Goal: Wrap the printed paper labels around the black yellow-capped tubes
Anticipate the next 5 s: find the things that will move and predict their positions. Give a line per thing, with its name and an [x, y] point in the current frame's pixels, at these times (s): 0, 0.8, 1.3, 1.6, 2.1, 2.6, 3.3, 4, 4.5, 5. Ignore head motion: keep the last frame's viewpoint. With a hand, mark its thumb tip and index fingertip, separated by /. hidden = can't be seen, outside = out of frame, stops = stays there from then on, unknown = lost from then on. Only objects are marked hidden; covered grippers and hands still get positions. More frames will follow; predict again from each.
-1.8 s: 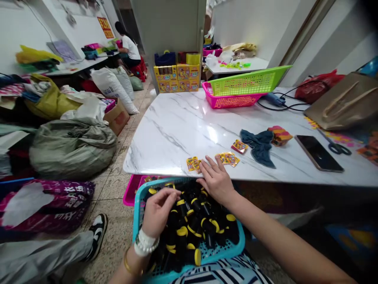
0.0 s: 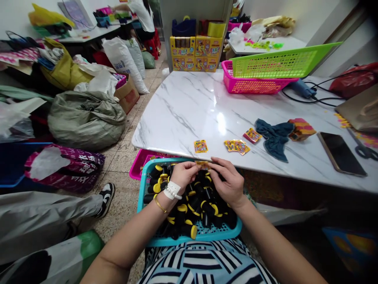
yellow printed paper label: [201, 163] [190, 203] [167, 195] [170, 183] [178, 182] [183, 183] [191, 184] [192, 181] [196, 186] [192, 187]
black yellow-capped tube: hidden hidden hidden [189, 182] [188, 183] [192, 185] [194, 183] [194, 181] [197, 186] [194, 187]
left hand: [205, 165]/[201, 170] [187, 210]/[187, 208] [163, 191]/[165, 198] [168, 183]/[166, 187] [177, 176]/[177, 183] [178, 185]/[177, 174] [191, 182]/[192, 180] [196, 182]/[197, 174] [201, 193]/[201, 180] [194, 191]/[197, 182]
right hand: [213, 171]/[208, 166] [192, 200]/[192, 203] [179, 189]/[182, 184] [191, 186]/[189, 175] [193, 188]/[190, 179] [194, 191]/[194, 179] [202, 188]/[196, 177] [204, 187]/[199, 180] [200, 190]/[200, 183] [198, 190]/[199, 181]

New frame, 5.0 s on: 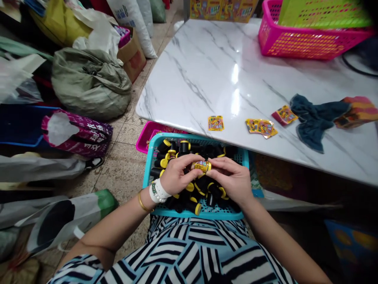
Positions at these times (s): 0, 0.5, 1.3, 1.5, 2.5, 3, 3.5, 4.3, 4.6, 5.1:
yellow printed paper label: [201, 166] [200, 169] [203, 171] [204, 174] [205, 166] [210, 172] [211, 167] [215, 170] [214, 167] [211, 164]
black yellow-capped tube: [203, 166] [202, 169] [204, 171] [205, 174] [207, 167] [211, 172] [213, 168] [216, 171] [216, 168] [213, 165]
left hand: [202, 171]/[206, 162] [205, 166]/[202, 174] [204, 170]/[201, 170] [203, 171]/[202, 174] [203, 161]/[203, 153] [209, 178]/[216, 168] [213, 169]/[212, 163] [221, 159]/[211, 171] [217, 157]/[211, 167] [218, 170]/[218, 162]
right hand: [208, 171]/[209, 161] [208, 175]/[204, 164] [211, 179]/[209, 171] [213, 183]/[209, 176] [211, 176]/[212, 166] [214, 177]/[214, 169] [217, 173]/[215, 160] [219, 175]/[221, 171] [218, 170]/[219, 163] [217, 170]/[216, 166]

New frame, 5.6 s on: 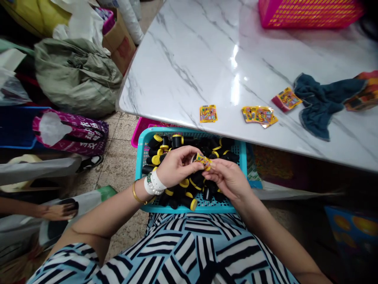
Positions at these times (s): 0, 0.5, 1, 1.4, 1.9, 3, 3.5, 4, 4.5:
yellow printed paper label: [203, 161] [197, 164] [198, 170] [202, 176] [205, 175] hidden hidden hidden hidden
black yellow-capped tube: [204, 162] [199, 165] [200, 171] [203, 176] [206, 177] hidden hidden hidden hidden
yellow printed paper label: hidden hidden hidden hidden hidden [203, 115] [201, 123] [197, 169] [196, 171]
left hand: [205, 166]/[203, 157] [200, 169]/[199, 164] [201, 180]/[201, 167] [205, 173]/[199, 177] [202, 165]/[200, 176] [129, 128]/[129, 130] [158, 151]/[163, 144] [188, 163]/[189, 166] [188, 176]/[194, 173]
right hand: [208, 164]/[206, 163] [207, 175]/[205, 162] [205, 178]/[204, 166] [205, 185]/[204, 170] [207, 180]/[206, 171] [205, 114]/[205, 108] [201, 126]/[197, 123] [200, 164]/[201, 172] [202, 162]/[201, 174]

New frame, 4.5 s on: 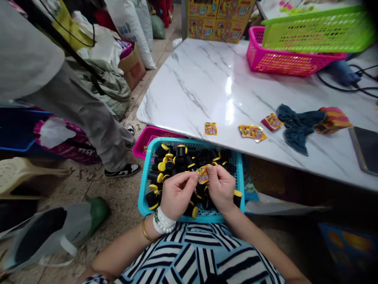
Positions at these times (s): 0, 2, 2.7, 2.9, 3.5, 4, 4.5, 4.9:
yellow printed paper label: [203, 174] [201, 77] [231, 74] [228, 71] [225, 73] [226, 69] [226, 73] [228, 74]
black yellow-capped tube: hidden [218, 152] [247, 61] [242, 63] [238, 69] [239, 66] [229, 73] [231, 73]
left hand: [197, 177]/[201, 176] [200, 64]/[198, 74] [229, 70]/[227, 73] [226, 69]/[225, 71] [221, 66]/[221, 72] [225, 55]/[223, 70] [231, 60]/[229, 75] [234, 65]/[230, 75]
right hand: [208, 167]/[206, 178] [216, 156]/[209, 148] [252, 59]/[249, 59] [248, 59]/[245, 62] [236, 69]/[241, 70] [235, 71]/[243, 64] [232, 77]/[230, 68] [232, 79]/[232, 71]

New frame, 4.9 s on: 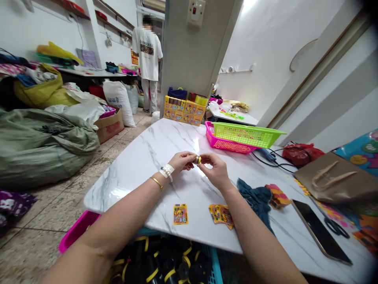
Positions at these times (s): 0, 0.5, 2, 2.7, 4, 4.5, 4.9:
yellow printed paper label: [196, 159] [195, 158] [198, 161] [200, 171] stops
black yellow-capped tube: [198, 159] [197, 159] [200, 162] [201, 170] stops
yellow printed paper label: hidden hidden hidden hidden [177, 215] [183, 201] [183, 201]
left hand: [199, 156]/[198, 159] [201, 159]/[200, 157] [199, 153]/[199, 163] [199, 162]/[191, 164] [193, 151]/[188, 157] [199, 153]/[193, 159] [201, 156]/[197, 166]
right hand: [199, 163]/[199, 157] [198, 165]/[200, 161] [201, 164]/[202, 160] [201, 167]/[202, 166] [181, 210]/[182, 211] [186, 198]/[188, 185] [186, 195]/[187, 199]

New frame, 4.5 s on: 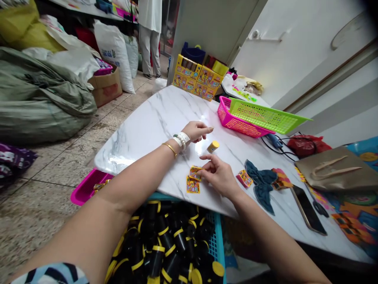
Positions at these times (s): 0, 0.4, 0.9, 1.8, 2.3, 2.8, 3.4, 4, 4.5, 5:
yellow printed paper label: [196, 173] [196, 173] [221, 137] [219, 138] [217, 140] [216, 142] [215, 139] [214, 138] [209, 136] [209, 131]
left hand: [217, 127]/[208, 133] [224, 129]/[214, 140] [219, 125]/[212, 133] [219, 130]/[216, 135] [221, 137]/[217, 141] [220, 136]/[216, 142] [219, 134]/[215, 138] [214, 129]/[213, 138] [212, 128]/[211, 136] [210, 127]/[207, 130]
right hand: [199, 170]/[201, 159] [200, 168]/[200, 172] [225, 135]/[224, 136] [224, 137]/[222, 138] [221, 140]/[220, 139] unknown

